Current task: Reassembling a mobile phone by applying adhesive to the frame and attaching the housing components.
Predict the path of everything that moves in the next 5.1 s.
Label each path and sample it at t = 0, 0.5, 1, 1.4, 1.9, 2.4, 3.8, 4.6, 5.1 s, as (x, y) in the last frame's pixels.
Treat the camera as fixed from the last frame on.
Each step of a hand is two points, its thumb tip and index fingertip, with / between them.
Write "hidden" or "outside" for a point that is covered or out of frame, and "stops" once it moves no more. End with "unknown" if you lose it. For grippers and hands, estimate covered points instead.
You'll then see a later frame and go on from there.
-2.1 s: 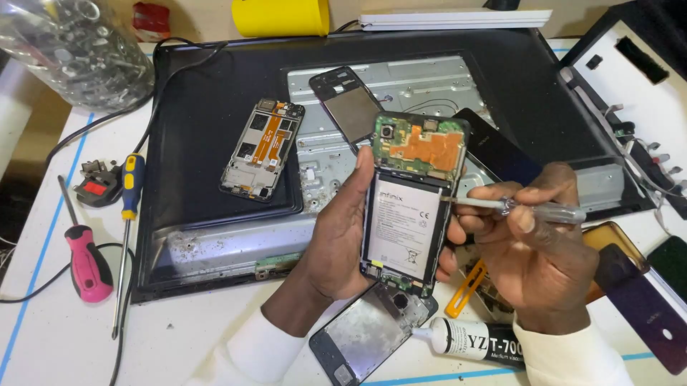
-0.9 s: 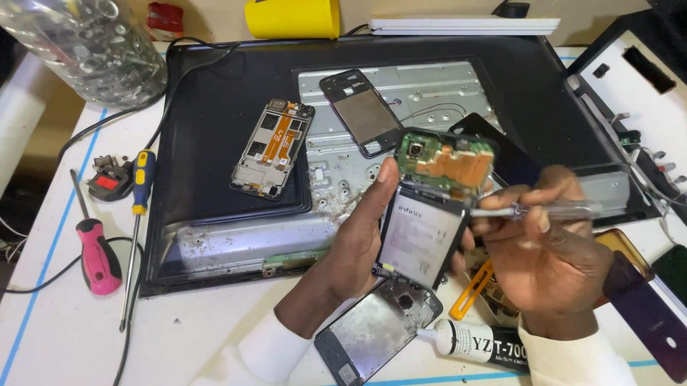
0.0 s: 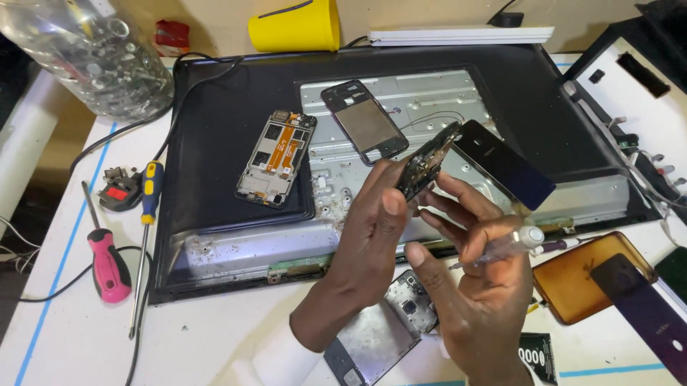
phone chassis with green circuit board: (427, 163) (395, 173) (363, 168) (407, 193) (416, 200) (425, 207) (399, 188) (361, 175) (358, 167)
white phone battery: (406, 232) (397, 230) (432, 155) hidden hidden hidden (452, 175) stops
clear-handled screwdriver: (499, 249) (502, 286) (452, 165) (501, 168) (514, 160) (514, 188) (480, 214) (451, 246) (460, 193)
left hand: (394, 195)/(444, 158) (352, 163)/(418, 178) (304, 140)/(404, 130) (361, 164)/(364, 162) (374, 167)/(445, 175) (400, 178)/(450, 208) (372, 161)/(426, 172) (366, 153)/(382, 152) (366, 155)/(363, 139)
right hand: (417, 251)/(462, 253) (394, 254)/(451, 297) (437, 163)/(455, 176) (427, 202)/(474, 189) (443, 191)/(485, 185) (445, 186)/(491, 203) (453, 209)/(458, 222) (403, 228)/(445, 242) (404, 221)/(427, 209)

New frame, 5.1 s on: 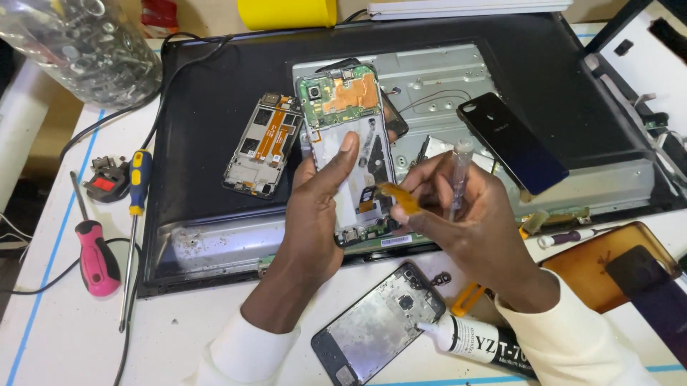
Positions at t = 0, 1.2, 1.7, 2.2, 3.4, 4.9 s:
phone chassis with green circuit board: (348, 155) (431, 208) (436, 213) (362, 174) (348, 176) (343, 190)
clear-handled screwdriver: (458, 184) (634, 135) (627, 148) (521, 228) (423, 309) (380, 304)
phone display panel with flex cable: hidden (434, 209) (438, 215) (363, 174) (350, 176) (344, 190)
left hand: (354, 142)/(354, 124) (399, 164)/(486, 203) (404, 171)/(487, 198) (308, 131)/(395, 132) (286, 135)/(394, 148) (284, 159)/(375, 164)
right hand: (395, 215)/(422, 201) (568, 129)/(592, 118) (563, 143)/(604, 132) (456, 224)/(455, 194) (385, 337)/(400, 279) (370, 300)/(369, 278)

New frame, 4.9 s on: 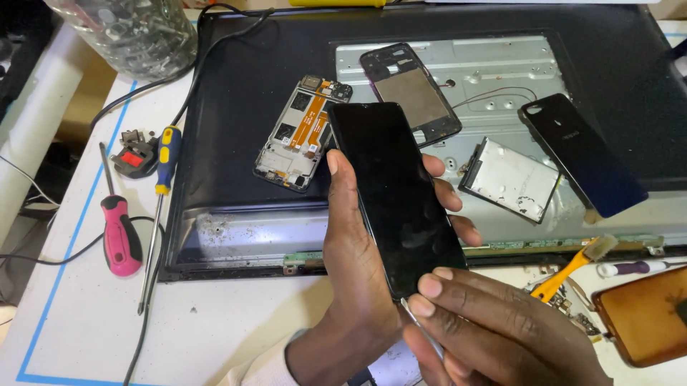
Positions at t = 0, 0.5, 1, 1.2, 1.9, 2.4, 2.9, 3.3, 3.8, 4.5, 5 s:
phone chassis with green circuit board: (395, 199) (423, 201) (430, 188) (431, 189) (445, 198) (439, 199) (439, 197) (440, 200) (456, 202) (485, 224) (464, 208)
clear-handled screwdriver: (427, 335) (492, 325) (650, 303) (651, 300) (573, 274) (578, 262) (623, 239) (634, 235) (661, 226) outside hidden
phone display panel with flex cable: (397, 199) (426, 201) (432, 188) (434, 189) (449, 198) (445, 199) (446, 197) (443, 200) (458, 202) (490, 224) (470, 208)
thin black bezel strip: hidden (436, 224) (449, 214) (451, 219) (475, 234) (477, 231) hidden hidden hidden (430, 151) (430, 151)
left hand: (330, 158)/(437, 173) (353, 154)/(485, 165) (379, 143)/(474, 136) (380, 143)/(477, 137) (391, 148)/(500, 159) (399, 160)/(476, 138) (399, 163)/(474, 136) (387, 155)/(497, 147) (397, 153)/(529, 165) (467, 192)/(534, 177) (452, 175)/(507, 176)
right hand: (413, 325)/(418, 304) (462, 343)/(484, 318) (534, 222)/(566, 247) (536, 233)/(544, 234) (604, 293)/(557, 248) (617, 253)/(618, 272) (624, 238)/(584, 246) (646, 235)/(630, 212) (572, 157)/(580, 181) outside (494, 105)/(652, 142)

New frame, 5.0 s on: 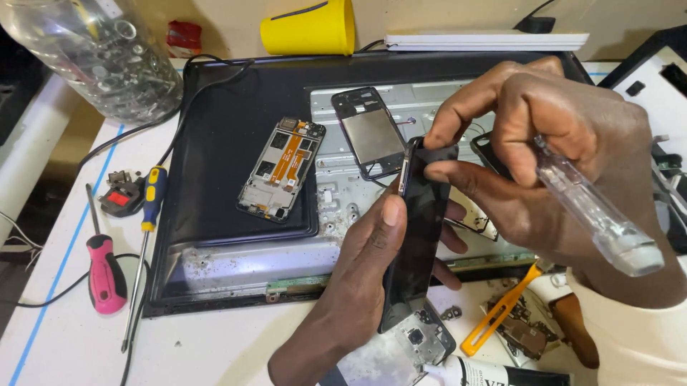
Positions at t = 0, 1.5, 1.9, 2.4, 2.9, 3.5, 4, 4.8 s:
phone chassis with green circuit board: (414, 231) (402, 221) (335, 185) (326, 174) (382, 208) (362, 197) (369, 129) (422, 176)
clear-handled screwdriver: (585, 202) (573, 108) (432, 122) (407, 171) stops
phone display panel with flex cable: (420, 231) (404, 221) (339, 185) (332, 174) (385, 209) (363, 197) (370, 129) (422, 177)
small razor blade: hidden hidden hidden hidden (535, 290) (550, 287) (474, 157) (502, 94)
left hand: (399, 205)/(450, 202) (352, 184)/(447, 175) (302, 149)/(354, 134) (295, 141)/(330, 117) (354, 166)/(408, 149) (317, 155)/(398, 147) (316, 99)/(391, 80) (375, 134)/(466, 160)
right hand: (423, 151)/(524, 179) (525, 139)/(476, 106) (428, 146)/(491, 165) (670, 169)/(663, 183) (544, 300)/(543, 294) (558, 298)/(564, 301) (457, 199)/(470, 133) (512, 92)/(543, 95)

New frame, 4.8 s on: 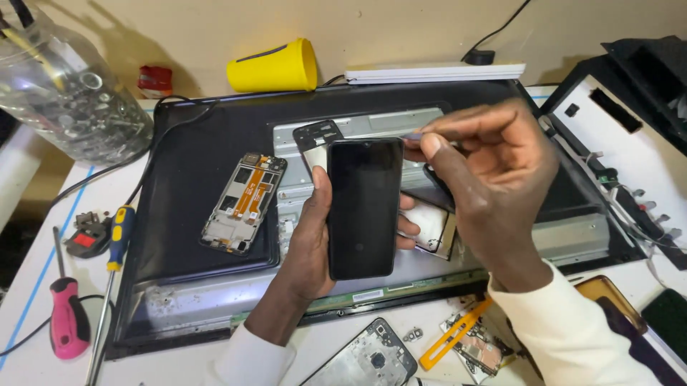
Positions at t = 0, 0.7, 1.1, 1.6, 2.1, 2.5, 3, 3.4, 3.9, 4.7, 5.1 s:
phone chassis with green circuit board: (364, 208) (353, 207) (361, 214) (345, 198) (273, 178) (232, 172) (253, 178) (243, 177) (273, 194) (337, 200) (351, 188)
phone display panel with flex cable: (364, 209) (353, 208) (361, 216) (400, 239) (340, 305) (328, 300) (364, 314) (364, 310) (395, 297) (428, 266) (457, 273)
small razor blade: (415, 137) (399, 140) (407, 152) (437, 155) (384, 208) hidden hidden hidden hidden hidden hidden
left hand: (316, 173)/(405, 191) (302, 176)/(393, 188) (311, 184)/(397, 188) (311, 167)/(377, 189) (206, 154)/(297, 129) (146, 161)/(259, 117) (173, 150)/(289, 136) (189, 172)/(281, 162) (253, 153)/(281, 117) (338, 235)/(315, 149) (338, 242)/(300, 121)
right hand: (423, 136)/(449, 138) (405, 140)/(420, 138) (419, 154)/(428, 144) (438, 157)/(434, 161) (374, 225)/(377, 218) (341, 239)/(333, 245) (347, 280)/(341, 259) (349, 274)/(349, 252) (373, 261)/(363, 243) (409, 233)/(385, 217) (410, 224)/(393, 225)

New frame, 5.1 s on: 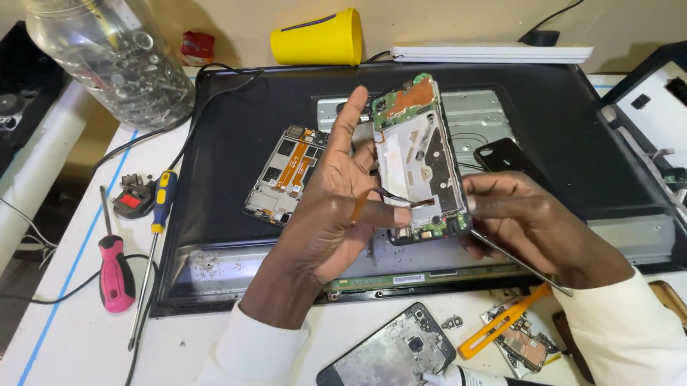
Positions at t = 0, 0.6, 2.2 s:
phone chassis with green circuit board: (419, 161) (414, 161) (359, 166)
phone display panel with flex cable: (515, 261) (486, 261) (526, 192)
left hand: (407, 215)/(364, 88) (403, 209)/(413, 119) (373, 178)/(360, 145)
right hand: (466, 207)/(446, 207) (463, 213)/(440, 274) (561, 134)/(556, 132)

